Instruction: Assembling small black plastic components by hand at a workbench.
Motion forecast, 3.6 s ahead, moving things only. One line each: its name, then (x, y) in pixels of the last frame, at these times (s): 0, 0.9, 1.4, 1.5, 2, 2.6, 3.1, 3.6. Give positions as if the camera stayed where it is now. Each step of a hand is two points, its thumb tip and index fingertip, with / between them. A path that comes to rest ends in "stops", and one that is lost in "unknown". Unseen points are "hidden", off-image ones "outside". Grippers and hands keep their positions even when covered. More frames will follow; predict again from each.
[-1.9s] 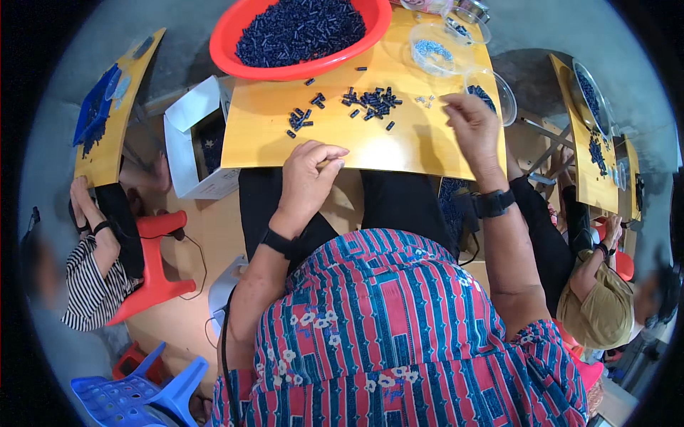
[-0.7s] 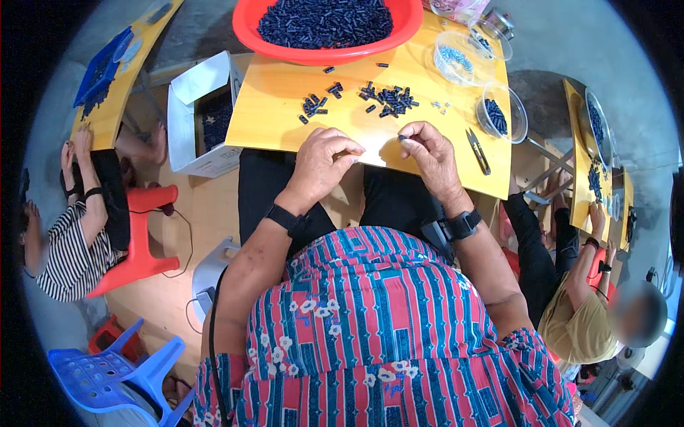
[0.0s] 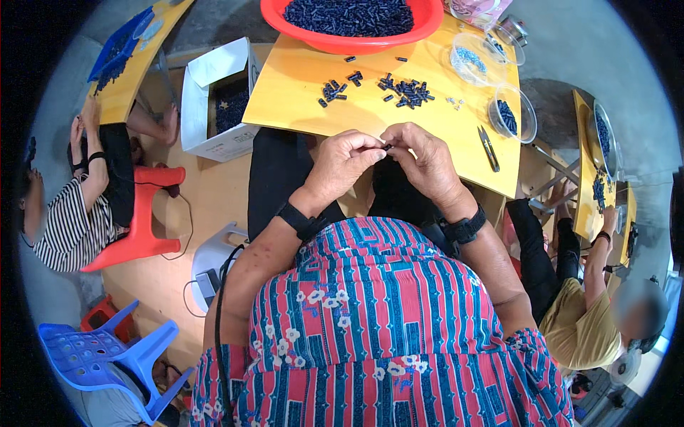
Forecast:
small black plastic cylinder: (386, 146) (392, 144) (415, 131) (423, 128) (429, 114) (434, 116) (427, 123) (420, 123)
left hand: (380, 154)/(380, 149) (388, 151)/(389, 147) (409, 141)/(408, 136) (416, 138)/(414, 133) (418, 122)/(416, 116) (424, 124)/(421, 118) (418, 129)/(415, 124) (412, 130)/(409, 124)
right hand: (391, 153)/(387, 138) (398, 147)/(394, 137) (419, 138)/(417, 130) (425, 135)/(424, 127) (490, 113)/(489, 108) (506, 106)/(503, 101) (499, 114)/(499, 112) (497, 115)/(494, 112)

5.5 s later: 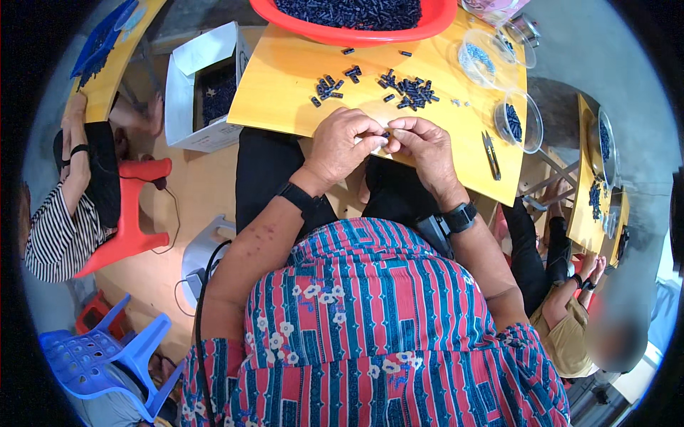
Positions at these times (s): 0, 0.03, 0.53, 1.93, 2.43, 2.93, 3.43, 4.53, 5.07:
left hand: (380, 141)/(376, 133) (380, 141)/(375, 133) (391, 139)/(388, 134) (374, 144)/(370, 139) (368, 146)/(364, 142) (372, 140)/(367, 136) (377, 133)/(369, 132) (390, 133)/(384, 128) (378, 136)/(375, 131)
right hand: (398, 131)/(389, 126) (397, 131)/(389, 126) (405, 129)/(397, 127) (392, 136)/(383, 134) (381, 142)/(375, 138) (384, 138)/(381, 130) (389, 136)/(384, 126) (425, 112)/(426, 103) (418, 109)/(415, 109)

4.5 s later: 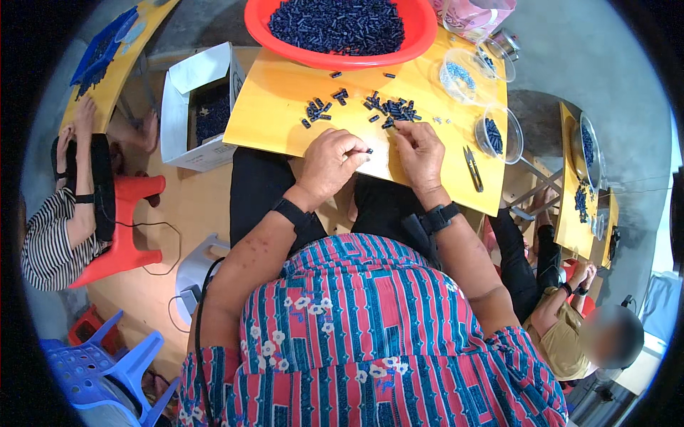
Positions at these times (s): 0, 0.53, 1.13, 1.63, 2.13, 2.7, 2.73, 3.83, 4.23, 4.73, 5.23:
right hand: (397, 135)/(398, 127) (391, 133)/(389, 133) (392, 140)/(390, 139) (403, 134)/(400, 131) (399, 135)/(398, 132) (391, 152)/(390, 143) (389, 152)/(389, 142) (373, 154)/(374, 141) (372, 154)/(373, 143) (366, 152)/(366, 149) (366, 155)/(361, 147)

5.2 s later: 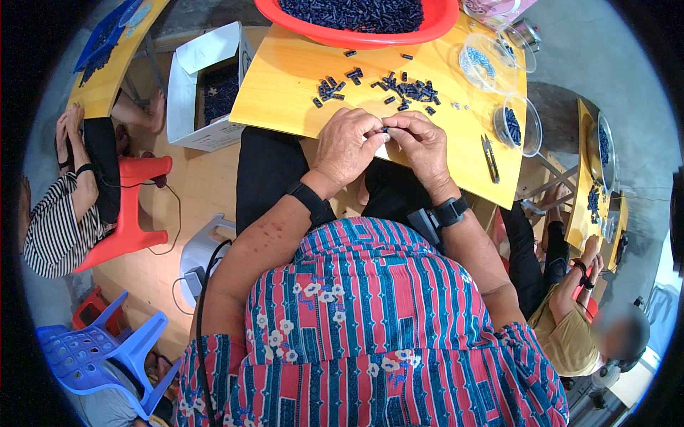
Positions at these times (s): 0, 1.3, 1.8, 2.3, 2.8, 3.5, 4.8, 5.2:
small black plastic cylinder: (385, 129) (388, 131) (388, 131) (387, 132) (388, 134) (380, 139) stops
left hand: (383, 139)/(376, 135) (383, 140)/(378, 134) (383, 140)/(378, 135) (382, 141)/(377, 135) (382, 142)/(377, 135) (374, 145)/(371, 137) stops
right hand: (391, 133)/(387, 123) (398, 127)/(394, 126) (398, 129)/(395, 124) (400, 131)/(399, 124) (398, 131)/(396, 126) (380, 143)/(386, 131) (385, 137)/(379, 131) (383, 140)/(377, 133)

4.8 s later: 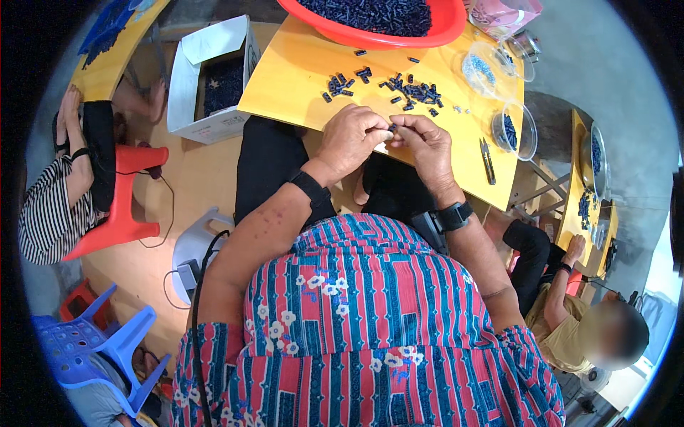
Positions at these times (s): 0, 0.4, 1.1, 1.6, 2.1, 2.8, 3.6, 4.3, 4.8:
small black plastic cylinder: (392, 127) (391, 131) (391, 135) (398, 136) hidden hidden (422, 137) (414, 160) (539, 141)
thin metal pin tool: hidden hidden hidden (381, 136) hidden hidden (402, 137) hidden hidden
left hand: (385, 134)/(381, 131) (386, 137)/(382, 135) (388, 143)/(387, 136) (391, 140)/(390, 135) (398, 115)/(396, 94) (406, 96)/(403, 74) (421, 143)/(416, 134) (404, 154)/(408, 164) (438, 146)/(439, 144)
right hand: (400, 128)/(395, 122) (398, 131)/(393, 124) (400, 141)/(397, 133) (410, 104)/(405, 95) (359, 105)/(359, 72) (366, 73)/(366, 46) (436, 107)/(423, 90) (411, 172)/(412, 147) (534, 143)/(542, 130)

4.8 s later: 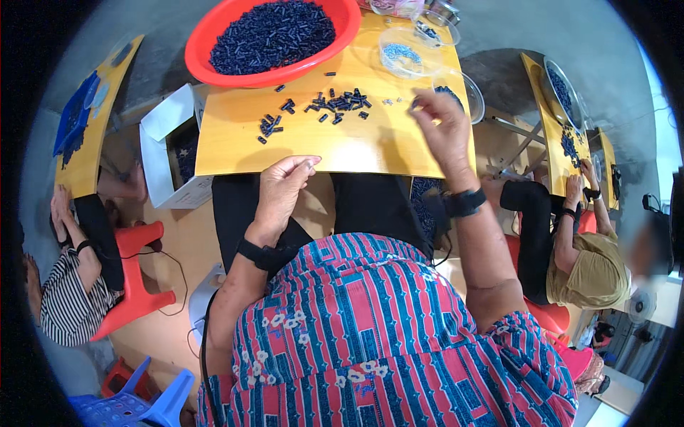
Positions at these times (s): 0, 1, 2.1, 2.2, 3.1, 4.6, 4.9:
small black plastic cylinder: (323, 117) (323, 117) (323, 117) (323, 117) (328, 160) (324, 160) (328, 166)
left hand: (311, 163)/(318, 160) (316, 168)/(318, 162) (297, 129)/(291, 117) (296, 128)/(290, 116) (301, 186)/(301, 178) (306, 210)/(305, 201) (313, 214)/(312, 205)
right hand: (413, 112)/(415, 96) (443, 124)/(440, 122) (366, 156)/(366, 147) (364, 158)/(363, 148) (325, 178)/(321, 176) (315, 205)/(311, 201) (319, 204)/(316, 204)

